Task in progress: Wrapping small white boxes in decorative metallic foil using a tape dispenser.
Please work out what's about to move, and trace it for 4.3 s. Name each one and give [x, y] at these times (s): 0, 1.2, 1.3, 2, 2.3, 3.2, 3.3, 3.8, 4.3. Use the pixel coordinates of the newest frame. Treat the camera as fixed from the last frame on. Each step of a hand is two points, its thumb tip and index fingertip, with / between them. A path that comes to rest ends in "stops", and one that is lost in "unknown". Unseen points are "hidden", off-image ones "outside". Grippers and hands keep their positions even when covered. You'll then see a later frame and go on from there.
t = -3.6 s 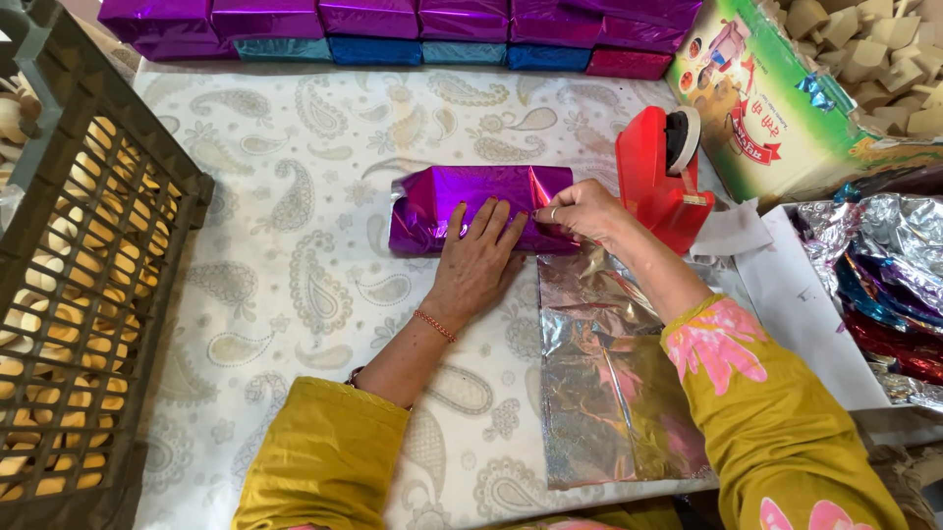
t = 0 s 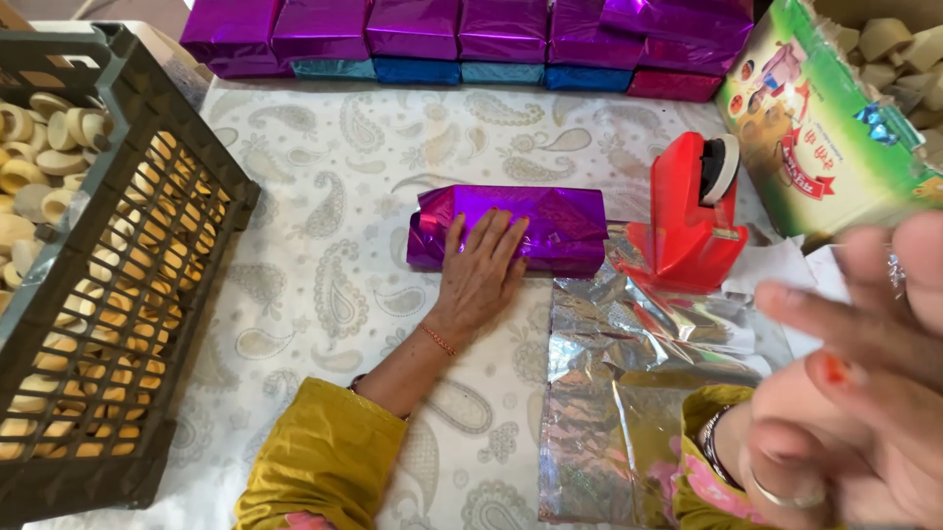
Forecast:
box wrapped in purple foil: [508, 230] [503, 231] [510, 230] [510, 216] [507, 216] [524, 210] stops
left hand: [526, 263]/[523, 219] [402, 204]/[401, 185] [401, 205]/[403, 187] [413, 199]/[423, 188] [416, 199]/[431, 191] [481, 228]/[475, 204] [479, 248]/[482, 210] [494, 286]/[488, 223] [468, 242]/[467, 232]
right hand: [769, 382]/[881, 316] [486, 269]/[484, 213] [492, 281]/[486, 216] [542, 251]/[513, 199] [516, 247]/[487, 198] [560, 247]/[546, 207] [559, 243]/[548, 205] [494, 298]/[503, 250] [527, 259]/[524, 248]

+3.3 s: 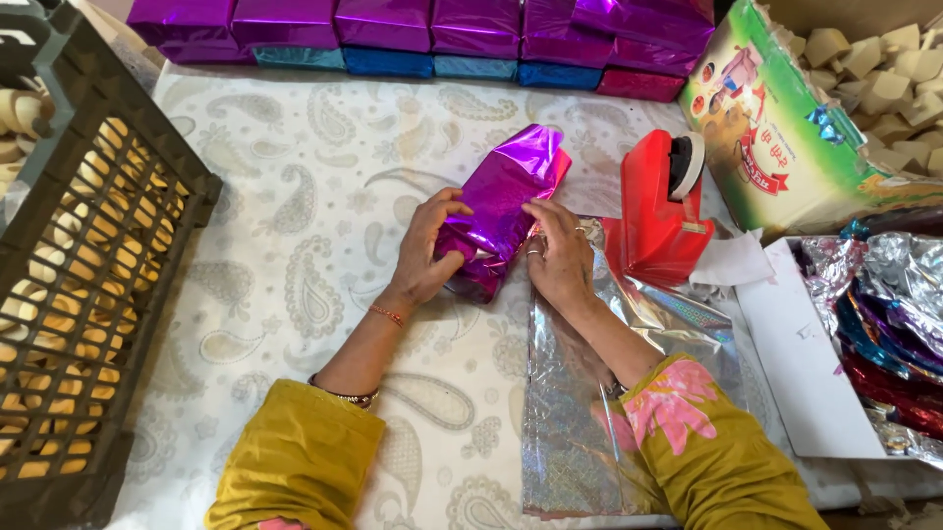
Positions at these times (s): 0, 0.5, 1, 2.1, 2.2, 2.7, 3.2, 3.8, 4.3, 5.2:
left hand: [459, 250]/[462, 211] [474, 288]/[468, 224] [448, 243]/[448, 233] [458, 259]/[461, 230] [464, 261]/[463, 233] outside outside outside outside [459, 221]/[462, 215]
right hand: [537, 245]/[527, 206] [474, 300]/[484, 252] [507, 260]/[505, 250] [501, 259]/[507, 245] [502, 256]/[508, 237] [516, 244]/[514, 228] [517, 248]/[518, 235] [518, 249]/[520, 236] [521, 245]/[519, 234] [569, 212]/[552, 222]

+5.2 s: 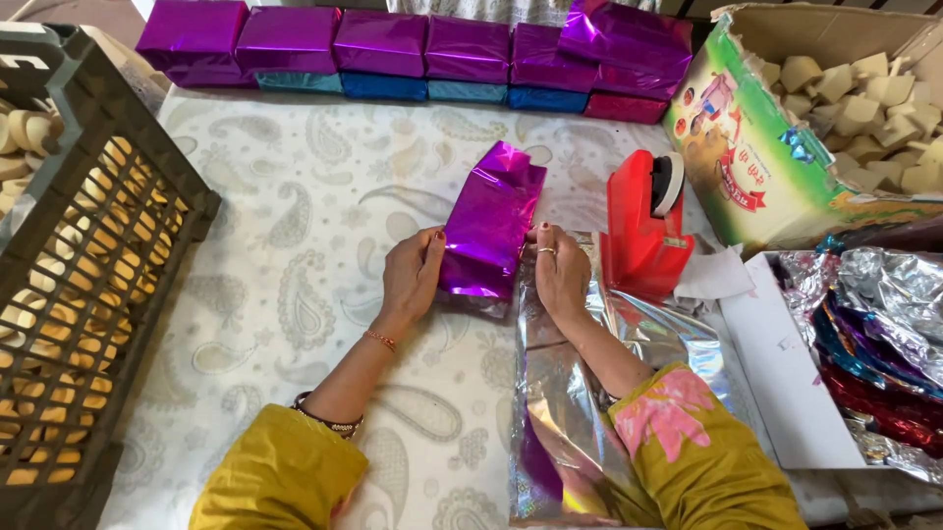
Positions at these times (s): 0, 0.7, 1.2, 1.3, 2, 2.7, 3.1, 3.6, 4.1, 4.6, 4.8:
box wrapped in purple foil: [489, 228] [476, 224] [490, 234] [490, 230] [475, 280] [491, 290] [474, 284] [487, 259] [495, 230] [481, 231] [480, 231]
left hand: [439, 234]/[444, 229] [414, 234]/[437, 217] [401, 234]/[438, 215] [402, 237]/[437, 216] [472, 291]/[480, 226] [473, 283]/[495, 253] [491, 298]/[504, 284] [456, 279]/[435, 186] [461, 264]/[432, 231] [460, 265]/[451, 238] [462, 265]/[455, 240]
right hand: [546, 225]/[532, 235] [534, 256]/[522, 218] [510, 252]/[526, 227] [508, 254]/[525, 229] [485, 299]/[506, 238] [479, 303]/[502, 248] [491, 287]/[504, 249] [498, 280]/[508, 252] [506, 263]/[530, 228] [519, 255]/[534, 223] [516, 256]/[524, 228]

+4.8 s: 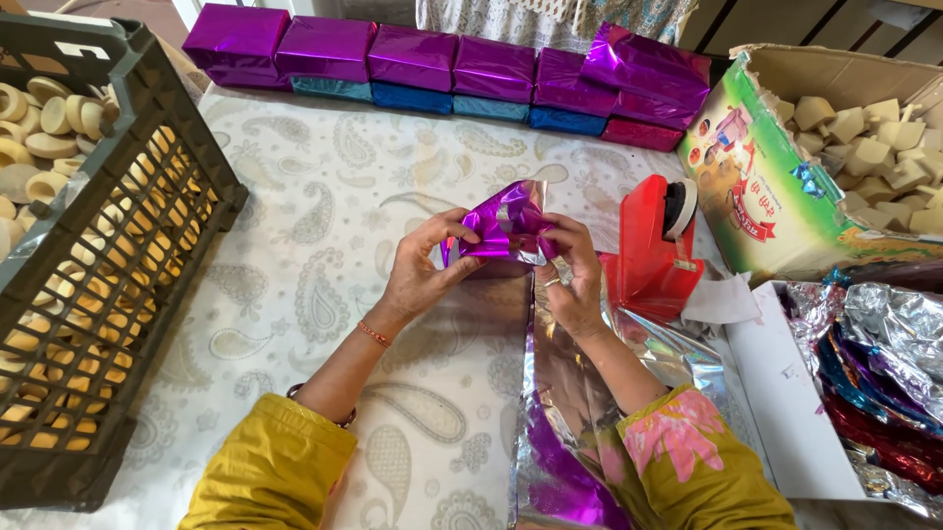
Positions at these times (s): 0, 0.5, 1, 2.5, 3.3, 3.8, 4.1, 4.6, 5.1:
box wrapped in purple foil: [501, 233] [500, 238] [502, 235] [513, 252] [505, 252] stops
left hand: [480, 264]/[475, 239] [487, 257]/[479, 245] [486, 254]/[479, 242] [501, 267]/[496, 248] [489, 258]/[477, 231] [494, 260]/[489, 245] [493, 258]/[487, 244] [495, 257]/[487, 244] [496, 255]/[477, 228]
right hand: [534, 259]/[544, 232] [525, 264]/[528, 240] [546, 262]/[554, 234] [534, 279]/[549, 233] [541, 259]/[550, 233] [535, 265]/[527, 243] [532, 269]/[526, 239] [546, 263]/[554, 240] [535, 254]/[533, 235]

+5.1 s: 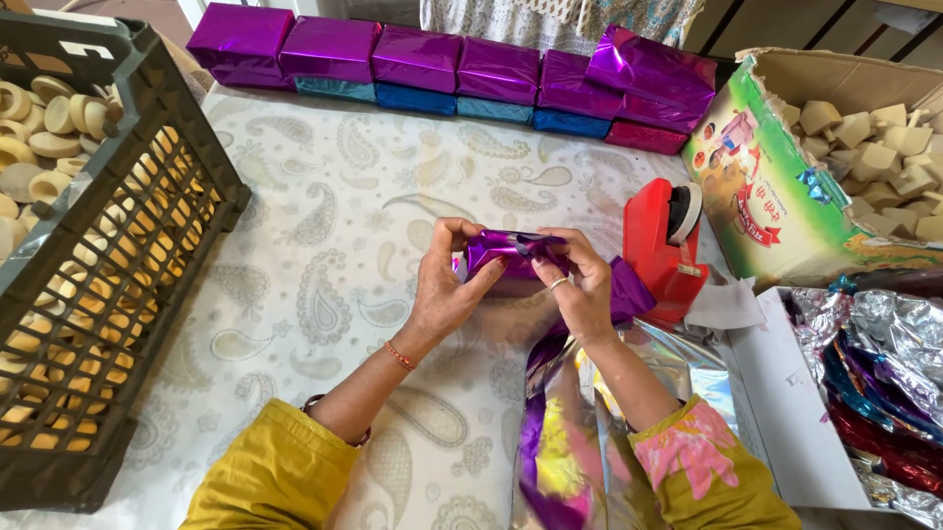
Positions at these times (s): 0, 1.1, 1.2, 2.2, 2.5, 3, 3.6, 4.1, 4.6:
left hand: [500, 262]/[481, 234] [494, 270]/[507, 255] [493, 270]/[506, 256] [491, 267]/[503, 259] [493, 268]/[504, 258] [494, 267]/[504, 252] [493, 271]/[499, 264] [507, 283]/[504, 267] [511, 269]/[508, 240]
right hand: [538, 261]/[536, 241] [539, 271]/[535, 264] [539, 272]/[535, 267] [534, 291]/[536, 259] [549, 291]/[541, 254] [542, 290]/[543, 262] [540, 274]/[538, 269] stops

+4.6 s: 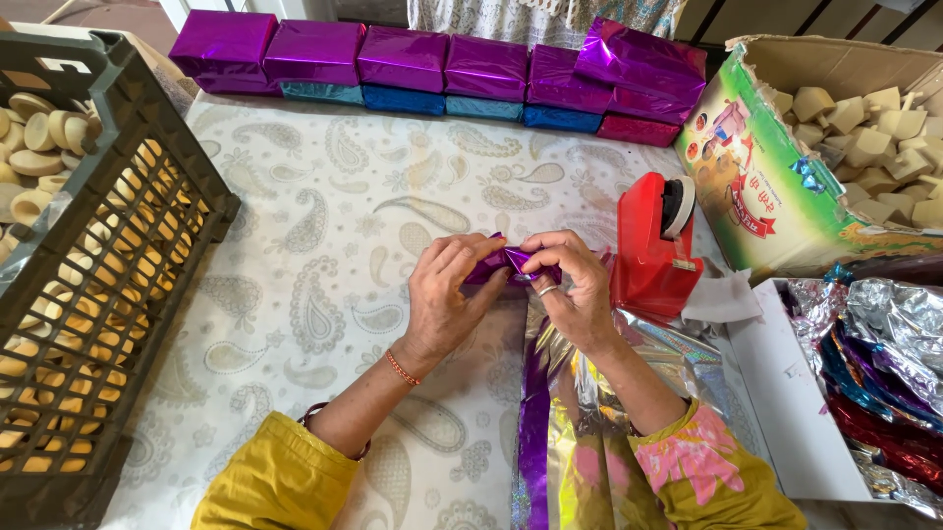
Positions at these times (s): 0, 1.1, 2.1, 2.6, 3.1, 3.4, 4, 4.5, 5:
left hand: [503, 271]/[499, 242] [504, 290]/[506, 260] [494, 275]/[493, 268] [495, 280]/[495, 271] [489, 273]/[492, 260] [491, 272]/[494, 252] [486, 276]/[493, 266] [494, 282]/[490, 260] [488, 276]/[490, 256]
right hand: [529, 273]/[529, 268] [547, 279]/[537, 274] [534, 276]/[532, 255] [530, 272]/[530, 256] [531, 271]/[533, 258] [536, 267]/[533, 252] [543, 275]/[538, 267] [530, 281]/[533, 264] [542, 270]/[547, 242]

